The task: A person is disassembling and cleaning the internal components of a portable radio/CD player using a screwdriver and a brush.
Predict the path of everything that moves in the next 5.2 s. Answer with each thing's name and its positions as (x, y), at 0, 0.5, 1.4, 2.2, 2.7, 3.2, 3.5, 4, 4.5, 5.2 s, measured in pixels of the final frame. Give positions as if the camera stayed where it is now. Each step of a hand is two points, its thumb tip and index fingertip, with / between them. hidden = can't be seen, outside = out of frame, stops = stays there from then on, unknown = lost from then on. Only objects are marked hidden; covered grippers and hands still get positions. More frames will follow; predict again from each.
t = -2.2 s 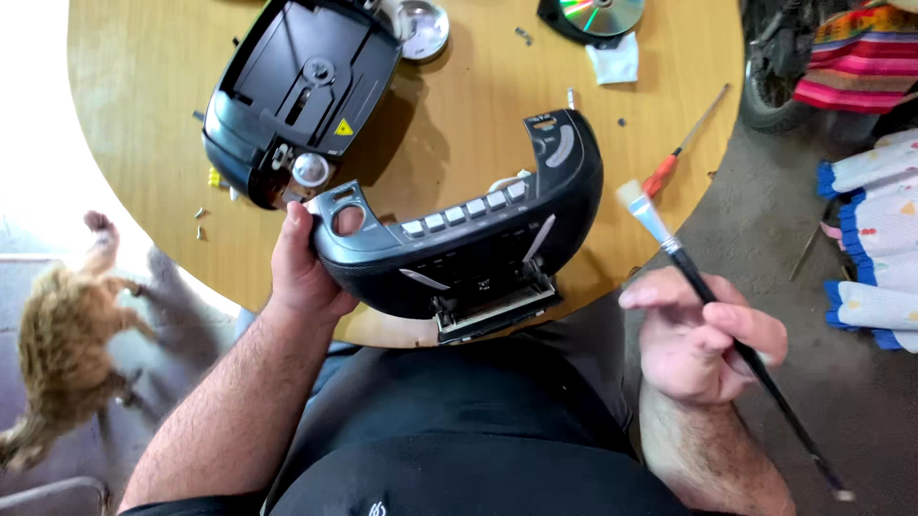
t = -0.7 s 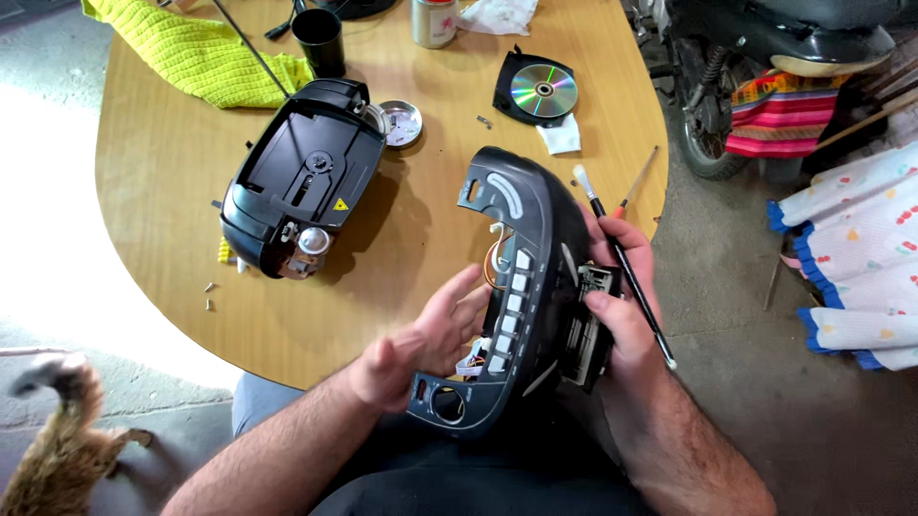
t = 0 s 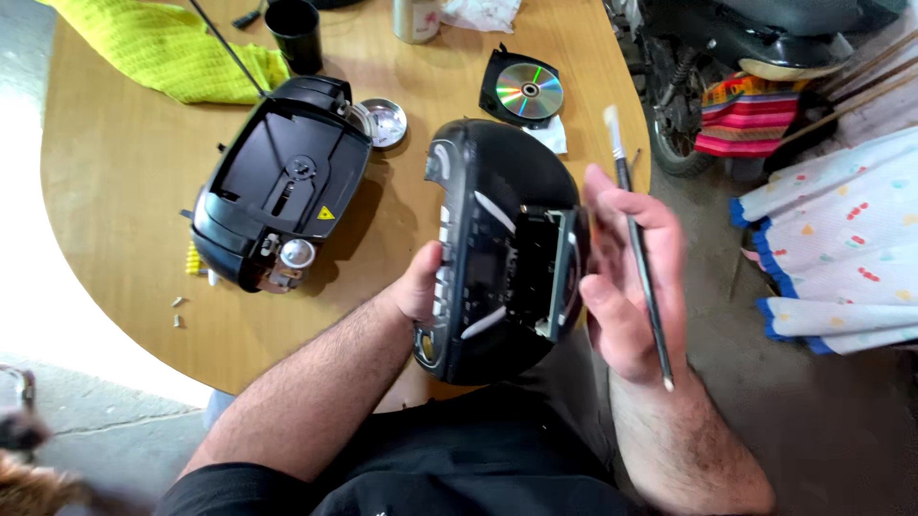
black radio front housing with cassette door: (499, 255) hidden hidden hidden hidden (475, 274) (471, 271) (470, 269) (471, 277) (462, 276)
long black-handled paintbrush: (638, 251) (650, 337) (616, 289) (608, 253) (613, 296) (609, 268) (588, 264) (595, 254) (601, 277) (625, 285)
right hand: (583, 289)/(611, 204) (586, 331)/(580, 316) (519, 286)/(513, 279) (529, 240)/(530, 243) (532, 292)/(533, 285) (506, 256)/(516, 261) (502, 265)/(502, 273) (520, 249)/(521, 255) (519, 258)/(521, 262) (519, 281)/(512, 279)

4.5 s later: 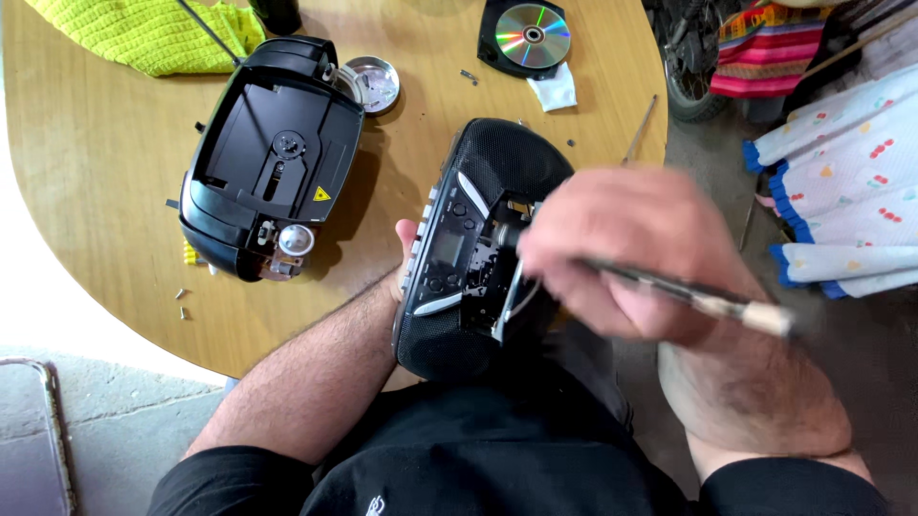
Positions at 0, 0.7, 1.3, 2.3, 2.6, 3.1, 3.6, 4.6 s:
black radio front housing with cassette door: (476, 252) (467, 252) (481, 249) (464, 235) (462, 238) (468, 236) (473, 236) (489, 240)
long black-handled paintbrush: (631, 275) (661, 287) (594, 339) (622, 307) (615, 285) (617, 281) (577, 253) (733, 361)
left hand: (386, 242)/(461, 252) (393, 245)/(465, 256) (412, 237)/(513, 249) (396, 249)/(523, 229) (399, 256)/(532, 226) (410, 254)/(478, 263) (416, 256)/(489, 244) (503, 243)/(485, 227)
right hand: (534, 257)/(536, 259) (536, 286)/(527, 282) (506, 319)/(508, 315) (530, 272)/(539, 262) (535, 266)/(544, 263) (527, 274)/(536, 270) (516, 251)/(530, 255) (667, 360)/(657, 309)

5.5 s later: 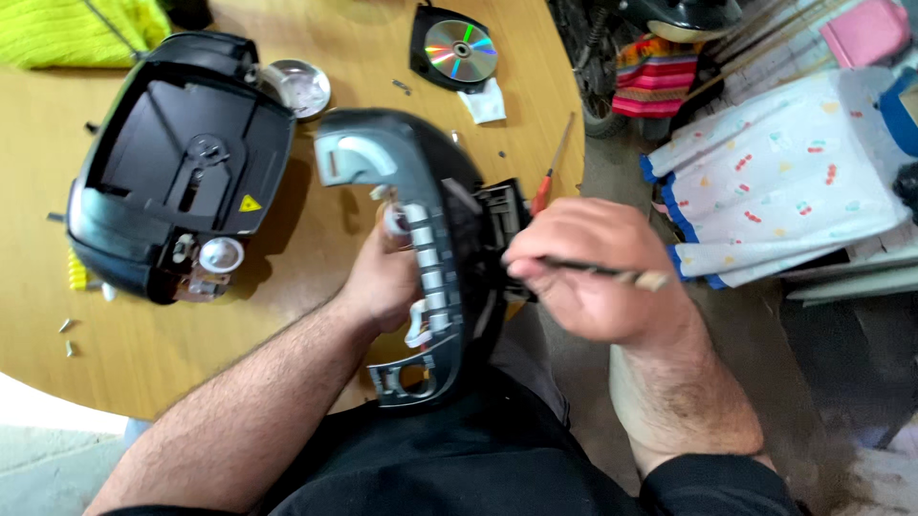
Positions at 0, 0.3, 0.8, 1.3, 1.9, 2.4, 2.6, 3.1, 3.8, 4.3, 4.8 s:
black radio front housing with cassette door: (448, 258) (491, 239) (488, 240) (478, 249) (430, 269) (415, 267) (416, 267) (435, 256) (424, 263) (413, 270) (414, 281)
long black-handled paintbrush: (574, 265) (640, 234) (631, 245) (621, 260) (586, 259) (628, 278) (596, 262) (556, 254) (560, 236) (559, 233) (575, 210)
left hand: (460, 244)/(459, 237) (445, 235)/(432, 203) (465, 261)/(438, 203) (456, 265)/(434, 211) (447, 273)/(437, 224) (445, 270)/(436, 227) (447, 267)/(438, 226) (444, 263)/(433, 224) (457, 258)/(448, 235) (397, 248)/(391, 228) (403, 255)/(399, 234)
right hand: (520, 265)/(516, 264) (579, 242)/(568, 236) (571, 251)/(560, 241) (557, 269)/(538, 251) (546, 245)/(544, 242) (584, 254)/(568, 247) (557, 269)/(552, 273) (527, 246)/(534, 250) (528, 220)/(538, 219) (530, 219)/(548, 219) (539, 217)/(556, 214)

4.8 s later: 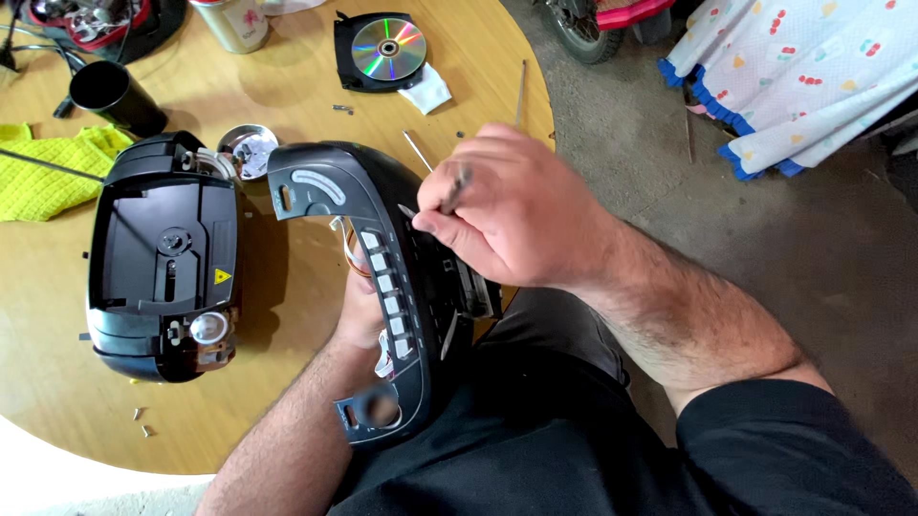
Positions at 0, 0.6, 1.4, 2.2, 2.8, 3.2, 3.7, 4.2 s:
long black-handled paintbrush: (449, 201) (444, 220) (469, 238) (499, 347) (480, 280) (507, 293) (471, 311) (527, 276)
left hand: (390, 271)/(381, 252) (394, 272)/(384, 249) (397, 273)/(386, 246) (391, 276)/(377, 247) (396, 277)/(383, 245) (404, 274)/(386, 235) (413, 286)/(389, 230) (406, 296)/(383, 242)
right hand: (412, 222)/(431, 212) (412, 233)/(428, 223) (467, 217)/(452, 234) (496, 366)/(479, 352) (449, 258)/(436, 255) (453, 307)/(458, 307) (425, 306)/(438, 303) (461, 286)/(464, 279)

